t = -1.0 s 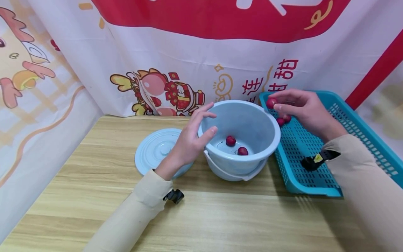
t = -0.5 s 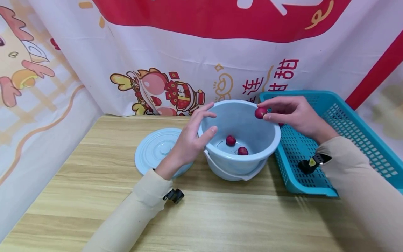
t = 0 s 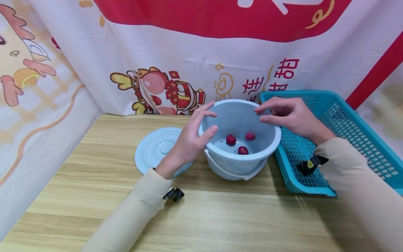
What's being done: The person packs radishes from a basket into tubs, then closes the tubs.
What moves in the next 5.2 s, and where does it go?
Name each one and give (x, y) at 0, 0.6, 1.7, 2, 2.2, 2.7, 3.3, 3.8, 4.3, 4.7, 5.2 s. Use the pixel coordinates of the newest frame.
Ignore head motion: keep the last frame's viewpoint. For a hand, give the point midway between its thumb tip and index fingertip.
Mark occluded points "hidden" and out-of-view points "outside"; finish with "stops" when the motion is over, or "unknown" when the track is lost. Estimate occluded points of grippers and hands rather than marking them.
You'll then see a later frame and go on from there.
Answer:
small red radish: (281, 122) (281, 122) (281, 122) (281, 122) (281, 122) (282, 122) (286, 125) (286, 115) (285, 108) (284, 103) (280, 99)
right hand: (255, 114) (262, 106) (281, 107) (279, 113) (278, 116) (276, 120) (279, 126) (280, 115) (279, 106) (280, 100) (277, 96)

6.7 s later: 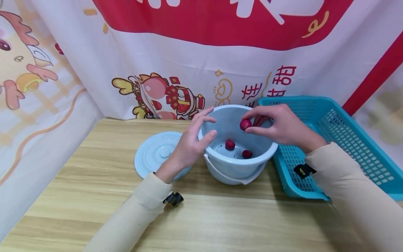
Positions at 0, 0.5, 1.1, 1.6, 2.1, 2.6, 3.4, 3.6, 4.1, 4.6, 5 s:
small red radish: (246, 125) (242, 128) (245, 131) (236, 154) stops
right hand: (242, 127) (237, 130) (238, 130) (240, 125) (258, 107) (270, 101) (273, 110) (271, 115) (269, 123) (269, 126) (270, 121)

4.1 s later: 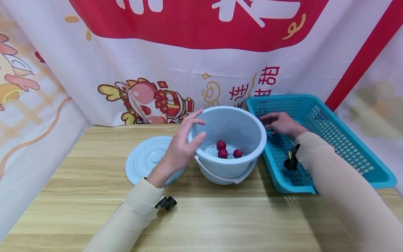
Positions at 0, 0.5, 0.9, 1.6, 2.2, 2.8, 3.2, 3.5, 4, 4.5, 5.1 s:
small red radish: hidden hidden (264, 120) (264, 104) (264, 97) (253, 97) (237, 106) (231, 111) (227, 119) (227, 121) (228, 122)
right hand: (257, 123) (257, 125) (258, 120) (259, 102) (260, 94) (250, 94) (234, 103) (227, 109) (224, 120) (223, 123) (224, 126)

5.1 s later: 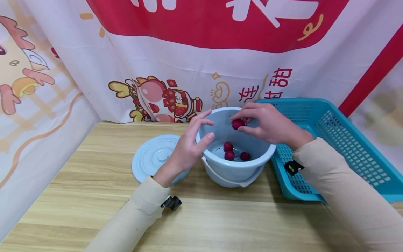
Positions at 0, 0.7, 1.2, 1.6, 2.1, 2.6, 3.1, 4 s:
small red radish: (238, 124) (242, 155) stops
right hand: (232, 127) (234, 127) (243, 113) (261, 102) (273, 100) (279, 106) (279, 117) (279, 126)

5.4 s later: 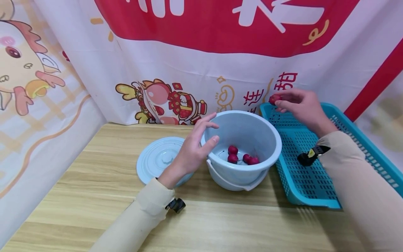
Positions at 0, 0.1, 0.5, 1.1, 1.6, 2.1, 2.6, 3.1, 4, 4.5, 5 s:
small red radish: (275, 100) (273, 99) (257, 103) (235, 122) (233, 128) (225, 151) stops
right hand: (271, 98) (270, 98) (254, 102) (232, 125) (230, 129) (229, 129) (231, 127) (234, 107) (170, 108) (168, 138) (173, 145)

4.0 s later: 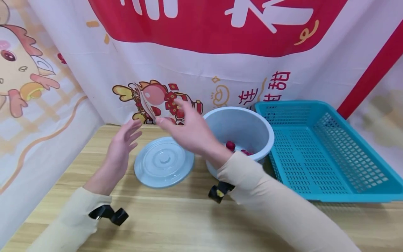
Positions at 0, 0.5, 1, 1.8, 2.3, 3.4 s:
round light blue lid: (164, 160) (164, 160) (164, 160) (162, 161) (153, 162) hidden
left hand: (134, 119) (128, 139) (130, 145) (124, 141) (121, 142) unknown
right hand: (164, 108) (164, 137) (170, 145) (175, 145) (174, 146) unknown

